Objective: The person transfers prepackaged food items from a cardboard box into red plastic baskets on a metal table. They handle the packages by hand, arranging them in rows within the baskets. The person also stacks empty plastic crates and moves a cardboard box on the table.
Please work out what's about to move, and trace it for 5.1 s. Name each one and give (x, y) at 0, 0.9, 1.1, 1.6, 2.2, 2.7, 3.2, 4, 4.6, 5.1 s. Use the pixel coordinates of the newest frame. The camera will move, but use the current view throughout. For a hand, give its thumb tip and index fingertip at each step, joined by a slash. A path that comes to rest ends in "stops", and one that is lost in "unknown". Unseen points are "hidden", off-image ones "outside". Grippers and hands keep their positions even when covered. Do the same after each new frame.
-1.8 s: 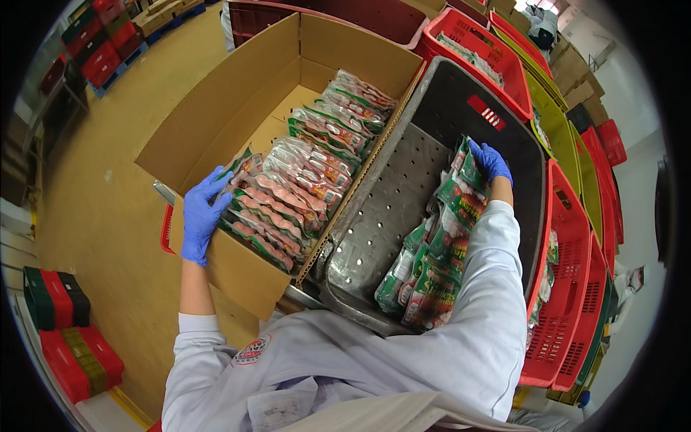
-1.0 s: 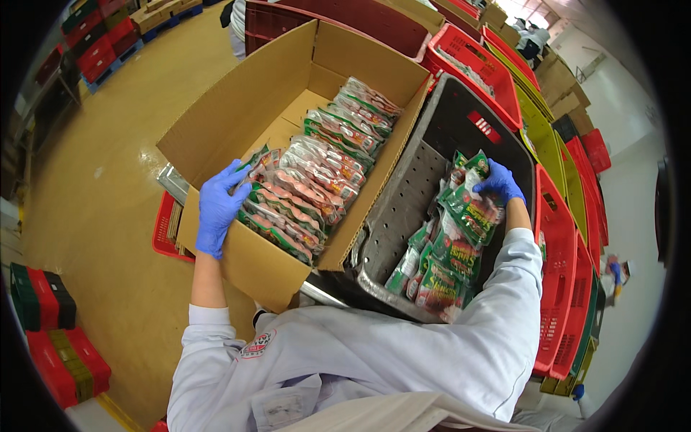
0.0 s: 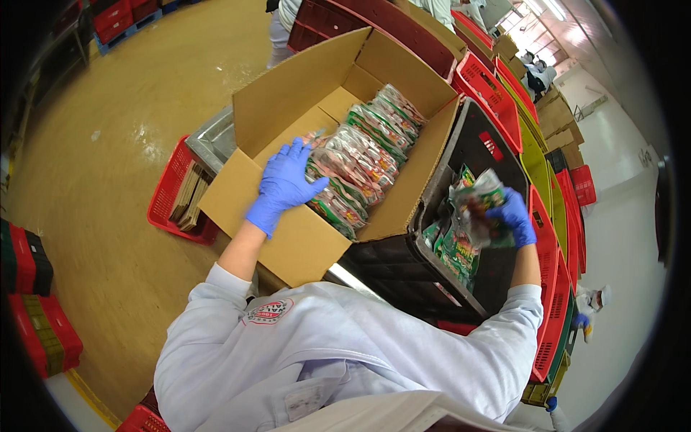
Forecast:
bunch of green sausage packs: (482, 211) (295, 141) stops
bunch of green sausage packs: hidden hidden (470, 197) (467, 208) (496, 175) (277, 142) (282, 130) stops
bunch of green sausage packs: (463, 241) (463, 241) (463, 241) (463, 241) (463, 241) (463, 241) (463, 241) (456, 239) (479, 233) (280, 150)
left hand: (324, 181)/(310, 141) (282, 152)/(268, 135) (277, 158)/(271, 139) (267, 158)/(261, 141) (277, 158)/(270, 143) (285, 166)/(277, 147) (278, 153)/(268, 138) (273, 161)/(266, 145) (282, 164)/(276, 151) (284, 173)/(285, 166)
right hand: (489, 215)/(491, 196) (341, 107)/(321, 104) (464, 122)/(459, 115) (462, 218)/(478, 192) (501, 176)/(503, 164) (281, 129)/(273, 129) (468, 147)/(466, 135) (454, 247)/(452, 219) (472, 226)/(479, 214) (281, 148)/(267, 144)

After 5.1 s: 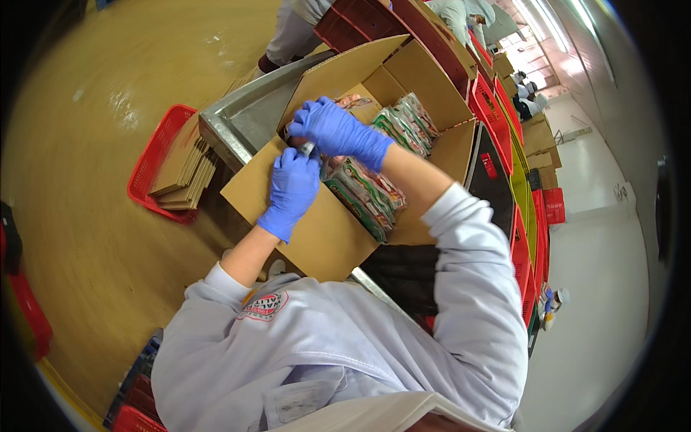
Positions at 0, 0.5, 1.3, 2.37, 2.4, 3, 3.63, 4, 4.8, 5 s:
bunch of green sausage packs: (307, 140) (299, 117) stops
bunch of green sausage packs: hidden hidden (464, 242) (422, 253) (422, 251) (440, 256) (450, 248) (447, 253) (345, 98) (351, 105)
left hand: (312, 166)/(314, 159) (300, 168)/(304, 143) (296, 151)/(302, 130) (431, 283)/(430, 274) (428, 282)/(426, 273) (459, 281)/(444, 275) (461, 255)/(465, 241) (458, 264)/(471, 248) (354, 104)/(345, 84) (375, 101)/(366, 104)
right hand: (313, 139)/(298, 134) (310, 92)/(311, 76) (349, 106)/(398, 91) (478, 276)/(491, 273) (478, 275)/(491, 272) (483, 273)/(496, 271) (480, 278)/(497, 274) (479, 276)/(495, 274) (476, 283)/(492, 283) (479, 289)/(493, 290)

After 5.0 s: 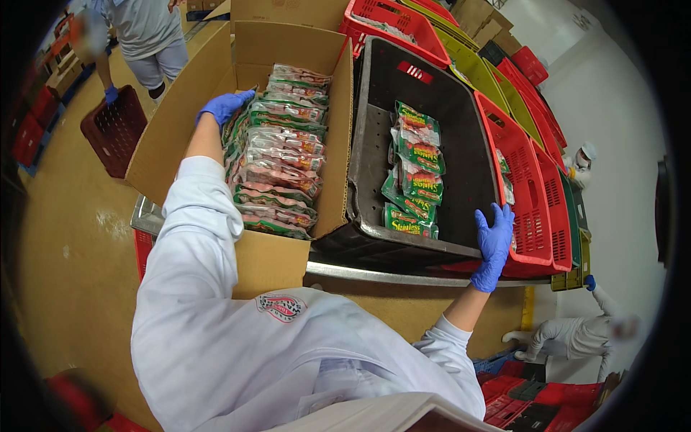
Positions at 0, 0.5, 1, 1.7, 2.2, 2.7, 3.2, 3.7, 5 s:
bunch of green sausage packs: (240, 117) (226, 126) (231, 120) hidden hidden hidden hidden hidden hidden
bunch of green sausage packs: (420, 149) (420, 149) (420, 149) (420, 149) (420, 149) (402, 142) (413, 153) (425, 160) (418, 209)
left hand: (254, 98)/(254, 104) (234, 118)/(220, 113) (248, 119)/(224, 110) (259, 95)/(252, 98) (262, 110)/(237, 95) (255, 114)/(217, 102) (257, 115)/(222, 101) (257, 113)/(223, 101) (273, 121)/(227, 110)
right hand: (477, 214)/(496, 205) (473, 216)/(490, 203) (470, 214)/(487, 201) (448, 163)/(448, 146) (402, 103)/(410, 109) (397, 107)/(403, 113) (403, 127)/(405, 123) (422, 162)/(416, 150) (423, 214)/(415, 184)

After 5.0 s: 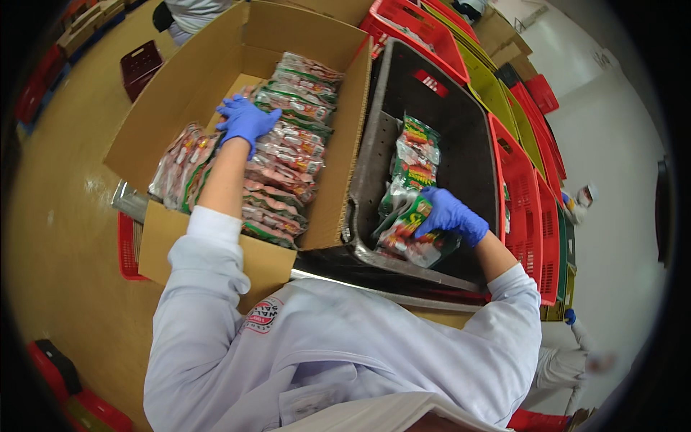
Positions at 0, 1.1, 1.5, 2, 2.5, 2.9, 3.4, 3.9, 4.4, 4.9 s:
bunch of green sausage packs: (417, 231) (201, 95) (206, 95) (221, 103) (213, 104) (207, 104) stops
bunch of green sausage packs: hidden hidden (419, 154) (419, 154) (419, 154) (419, 154) (407, 151) (403, 148) (407, 160) (410, 160)
left hand: (279, 114)/(233, 94) (271, 72)/(267, 72) (264, 94)/(258, 74) (242, 68)/(225, 80) (257, 71)/(248, 75) (263, 93)/(262, 81) (189, 150)/(186, 136) (197, 153)/(194, 140) stops
right hand: (420, 236)/(417, 203) (273, 58)/(247, 31) (449, 208)/(453, 166) (455, 254)/(462, 238) (438, 269)/(440, 252) (441, 134)/(442, 130) (416, 131)/(409, 136) (405, 131)/(412, 137) (392, 133)/(399, 140) (403, 161)/(403, 148)

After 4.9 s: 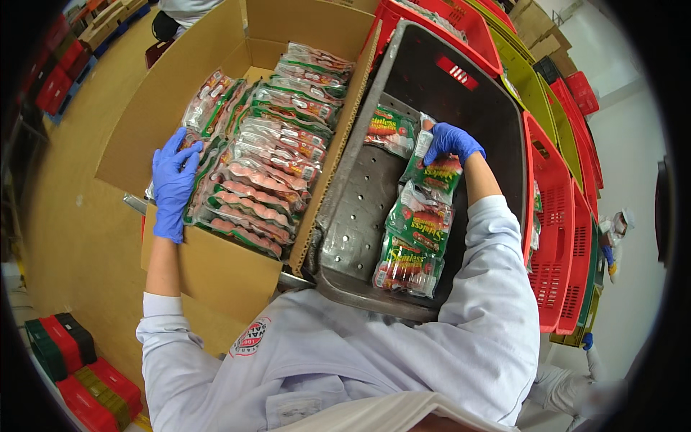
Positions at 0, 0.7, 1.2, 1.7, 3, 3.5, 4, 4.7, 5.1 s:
bunch of green sausage packs: (434, 164) (410, 160) (475, 104) outside (420, 37) (265, 59) stops
bunch of green sausage packs: (420, 219) (420, 219) (420, 219) (420, 219) (420, 219) (426, 220) (436, 183) (232, 1) (252, 64)
left hand: (195, 154)/(198, 145) (202, 151)/(204, 145) (255, 75)/(215, 23) outside (427, 2)/outside (261, 56)/(256, 52) (319, 45)/(302, 9) (239, 4)/outside (263, 54)/(260, 57)
right hand: (428, 163)/(429, 149) (403, 164)/(402, 138) (491, 114)/(501, 86) (416, 129)/(437, 85) (467, 41)/(453, 26) (410, 211)/(405, 186) (461, 162)/(459, 156) (413, 238)/(414, 217) (411, 272)/(402, 252)

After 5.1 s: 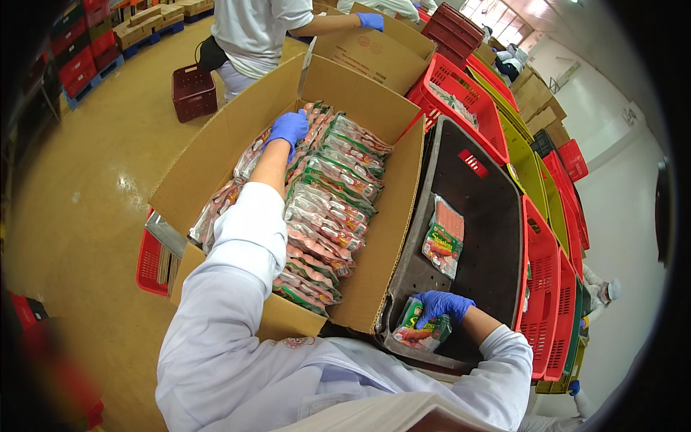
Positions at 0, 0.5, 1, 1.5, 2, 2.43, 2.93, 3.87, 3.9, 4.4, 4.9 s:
bunch of green sausage packs: (422, 325) (456, 275) (365, 18) (298, 98) (298, 95) (303, 99) (296, 104) (297, 115) (297, 115) (298, 124) (298, 124)
green-labelled sausage pack: (443, 248) (443, 248) (443, 248) (441, 244) (439, 249) (441, 253) (472, 185) (339, 143) stops
blue-edged sausage pack: (449, 219) (449, 219) (449, 219) (449, 219) (449, 219) (449, 219) (449, 219) (437, 222) (437, 224) (440, 222) (444, 241)
left hand: (303, 117)/(297, 118) (401, 98)/(366, 56) (381, 47)/outside (292, 105)/(280, 88) (298, 90)/(290, 89) (308, 97)/(299, 93) (300, 103)/(294, 103) (243, 175)/(247, 161) (234, 187)/(239, 172) (214, 217)/(216, 205) (213, 221)/(217, 209)
right hand: (419, 329)/(409, 313) (466, 270)/(465, 248) (470, 95)/(489, 68) (443, 250)/(459, 238) (428, 224)/(448, 227) (430, 231)/(431, 231) (503, 175)/(497, 175) (429, 234)/(430, 202) (430, 235)/(430, 201) (435, 225)/(434, 199) (434, 240)/(431, 217)

